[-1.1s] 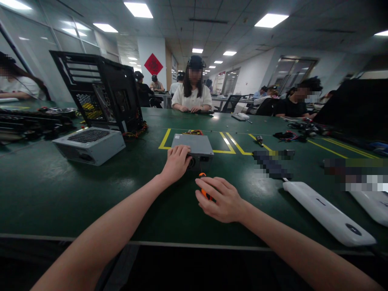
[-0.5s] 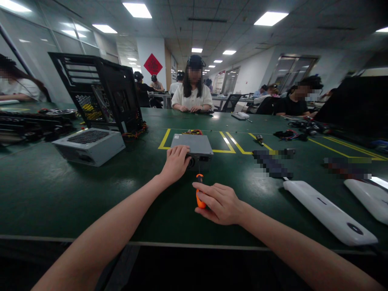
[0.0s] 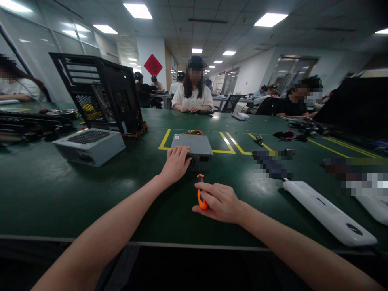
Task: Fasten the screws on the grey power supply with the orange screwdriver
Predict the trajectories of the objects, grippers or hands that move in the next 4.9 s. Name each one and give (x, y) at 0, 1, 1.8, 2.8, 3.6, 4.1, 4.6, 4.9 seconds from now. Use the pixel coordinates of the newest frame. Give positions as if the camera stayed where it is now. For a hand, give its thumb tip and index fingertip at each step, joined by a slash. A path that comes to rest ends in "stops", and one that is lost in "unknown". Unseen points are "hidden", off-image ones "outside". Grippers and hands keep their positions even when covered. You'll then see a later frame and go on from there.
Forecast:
right hand: (196, 212)/(201, 199) (197, 207)/(196, 192) (195, 209)/(199, 193) (203, 194)/(199, 189) (201, 198)/(200, 195) (200, 199)/(202, 192) (198, 205)/(199, 190) (198, 205)/(195, 191)

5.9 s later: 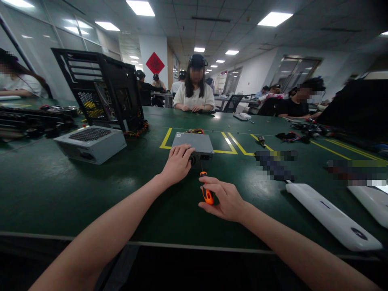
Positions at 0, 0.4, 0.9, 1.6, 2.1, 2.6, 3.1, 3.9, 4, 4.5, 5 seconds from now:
orange and black screwdriver: (205, 184) (206, 183) (209, 181) (208, 178) (209, 179) (210, 180) (209, 180) (214, 177) stops
left hand: (189, 160)/(195, 150) (189, 161)/(195, 155) (191, 165)/(194, 162) (191, 165)/(193, 163) (192, 166)/(194, 164) (191, 166)/(194, 164) (192, 165)/(195, 163) (191, 162)/(197, 156) (191, 162)/(197, 155) (191, 162)/(196, 155) (195, 158)/(195, 149)
right hand: (200, 206)/(202, 189) (203, 202)/(205, 186) (210, 190)/(205, 189) (209, 190)/(206, 187) (208, 191)/(202, 189) (208, 189)/(204, 188) (210, 188)/(206, 186) (211, 187)/(208, 184) stops

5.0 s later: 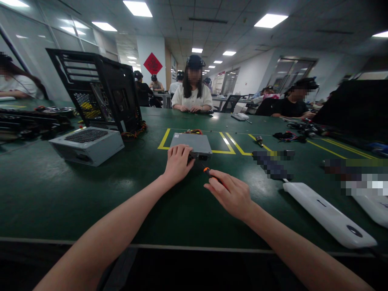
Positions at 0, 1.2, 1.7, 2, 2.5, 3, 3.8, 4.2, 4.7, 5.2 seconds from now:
right hand: (209, 187)/(208, 183) (207, 192)/(203, 186) (208, 190)/(203, 187) (207, 191)/(203, 187) (205, 191)/(204, 185) (207, 192)/(202, 188) (207, 189)/(204, 184) (207, 189)/(203, 183) (206, 191)/(205, 183) (206, 193)/(200, 186)

